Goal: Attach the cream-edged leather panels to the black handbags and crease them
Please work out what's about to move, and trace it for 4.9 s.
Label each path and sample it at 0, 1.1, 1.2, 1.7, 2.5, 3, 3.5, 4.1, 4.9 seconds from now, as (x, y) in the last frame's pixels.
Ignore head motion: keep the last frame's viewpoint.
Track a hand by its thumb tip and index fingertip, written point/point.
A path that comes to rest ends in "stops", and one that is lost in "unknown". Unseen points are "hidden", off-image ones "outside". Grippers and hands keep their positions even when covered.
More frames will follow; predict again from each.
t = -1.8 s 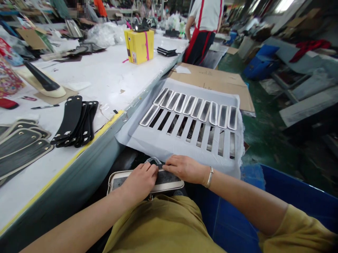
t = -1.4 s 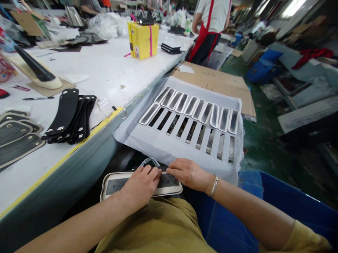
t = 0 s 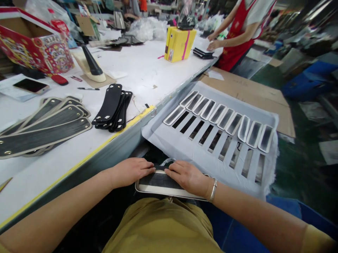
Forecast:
black handbag with cream-edged panel: (172, 185) (172, 186) (171, 187) (172, 186) (171, 184) (179, 186) (176, 186) stops
left hand: (146, 172)/(156, 171) (148, 172)/(154, 173) (149, 174)/(153, 173) (148, 175)/(153, 173) (175, 184)/(183, 178) (184, 197)/(188, 191) (188, 200)/(190, 200) (188, 196)/(186, 199) (175, 194)/(171, 195)
right hand: (171, 176)/(166, 173) (166, 176)/(159, 172) (164, 178)/(157, 173) (178, 181)/(171, 175) (222, 177)/(209, 171) (212, 193)/(204, 185) (208, 203)/(206, 205) (207, 199)/(205, 203) (199, 198)/(195, 199)

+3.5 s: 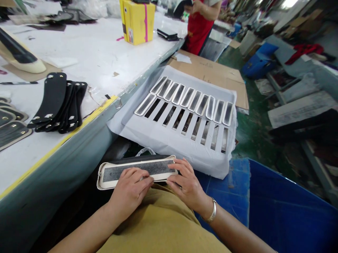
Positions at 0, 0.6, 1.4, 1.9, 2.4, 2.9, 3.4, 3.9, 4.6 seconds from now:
left hand: (150, 181)/(154, 181) (152, 178)/(152, 181) (138, 180)/(136, 181) (124, 182)/(125, 184) (124, 180)/(124, 179) (105, 185)/(107, 186) (107, 184)/(107, 185) (99, 189)/(91, 172) (106, 184)/(95, 167)
right hand: (170, 179)/(168, 182) (170, 176)/(169, 179) (162, 177)/(159, 178) (145, 179)/(146, 183) (142, 178)/(142, 178) (123, 183)/(125, 185) (120, 181)/(122, 182) (116, 195)/(106, 191) (144, 193)/(132, 185)

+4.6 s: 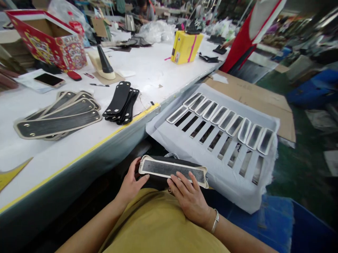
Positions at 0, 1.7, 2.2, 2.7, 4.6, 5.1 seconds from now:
black handbag with cream-edged panel: (173, 172) hidden (179, 185) (196, 208) (176, 174) (177, 175)
yellow Y-shaped creasing tool: (6, 177) (6, 177) hidden hidden hidden (188, 164)
left hand: (147, 174)/(141, 158) (155, 184)/(156, 165) unknown

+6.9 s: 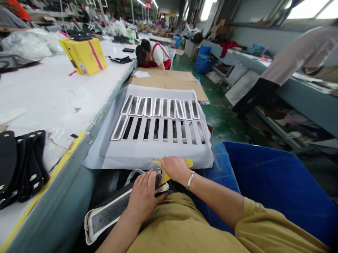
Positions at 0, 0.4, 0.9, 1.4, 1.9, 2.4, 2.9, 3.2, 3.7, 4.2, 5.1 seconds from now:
black handbag with cream-edged panel: (126, 206) (127, 205) (129, 203) (132, 201) (132, 201) (132, 204) (129, 206) (129, 205) (130, 205) (129, 201) (132, 207)
yellow Y-shaped creasing tool: (169, 169) (168, 168) (165, 167) (166, 164) (166, 165) (171, 172) (177, 178) (174, 171) (174, 168) (170, 150) (190, 179)
left hand: (163, 191)/(157, 172) (163, 190)/(156, 170) (164, 189)/(156, 171) (165, 188)/(156, 171) (166, 190)/(155, 176) (167, 191)/(157, 173) (166, 192)/(155, 172) (165, 190)/(151, 166) (164, 191)/(156, 167) (166, 191)/(154, 170) (164, 189)/(155, 171)
right hand: (161, 162)/(164, 165) (158, 161)/(163, 165) (155, 162)/(160, 165) (153, 164)/(159, 166) (153, 164)/(158, 167) (156, 169)/(162, 172) (162, 172)/(172, 177) (163, 162)/(170, 168) (161, 161)/(167, 165) (163, 138)/(163, 151) (185, 162)/(181, 174)

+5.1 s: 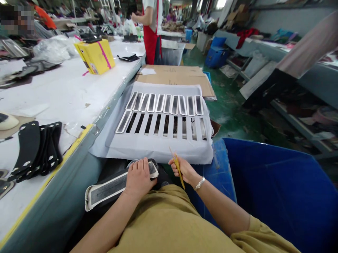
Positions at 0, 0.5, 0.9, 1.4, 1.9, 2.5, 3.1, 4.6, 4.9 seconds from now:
black handbag with cream-edged panel: (121, 186) (122, 187) (122, 184) (120, 187) (116, 188) (113, 189) (113, 189) (117, 188) (117, 186)
yellow Y-shaped creasing tool: (178, 168) (168, 174) (166, 173) (164, 175) (161, 176) (160, 177) (159, 176) (166, 155) (153, 161)
left hand: (153, 174)/(146, 159) (152, 176)/(147, 160) (152, 174)/(147, 153) (152, 175)/(147, 152) (149, 176)/(145, 154) (145, 181)/(143, 155) (145, 182)/(142, 155) (150, 181)/(146, 161) (150, 179)/(148, 163)
right hand: (174, 152)/(170, 163) (161, 165)/(163, 167) (157, 164)/(160, 166) (157, 163)/(161, 167) (157, 164)/(160, 168) (159, 165)/(162, 169) (158, 165)/(161, 168) (169, 138)/(160, 148) (152, 147)/(146, 160)

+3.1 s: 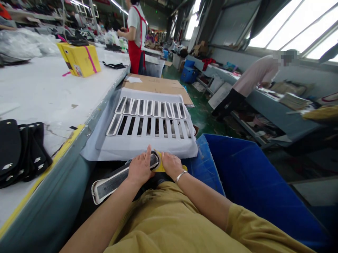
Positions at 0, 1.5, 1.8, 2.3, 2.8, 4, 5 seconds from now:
black handbag with cream-edged panel: (125, 179) (129, 177) (128, 176) (129, 176) (129, 176) (129, 175) (132, 173)
yellow Y-shaped creasing tool: (164, 164) (173, 141) (165, 144) (178, 145) (164, 144) (160, 135) (164, 149)
left hand: (153, 170)/(149, 146) (157, 168)/(152, 152) stops
right hand: (162, 154)/(164, 158) (174, 128)/(167, 136) (164, 134)/(159, 145) (178, 133)/(172, 141) (165, 132)/(159, 143) (161, 123)/(156, 134) (163, 138)/(159, 148)

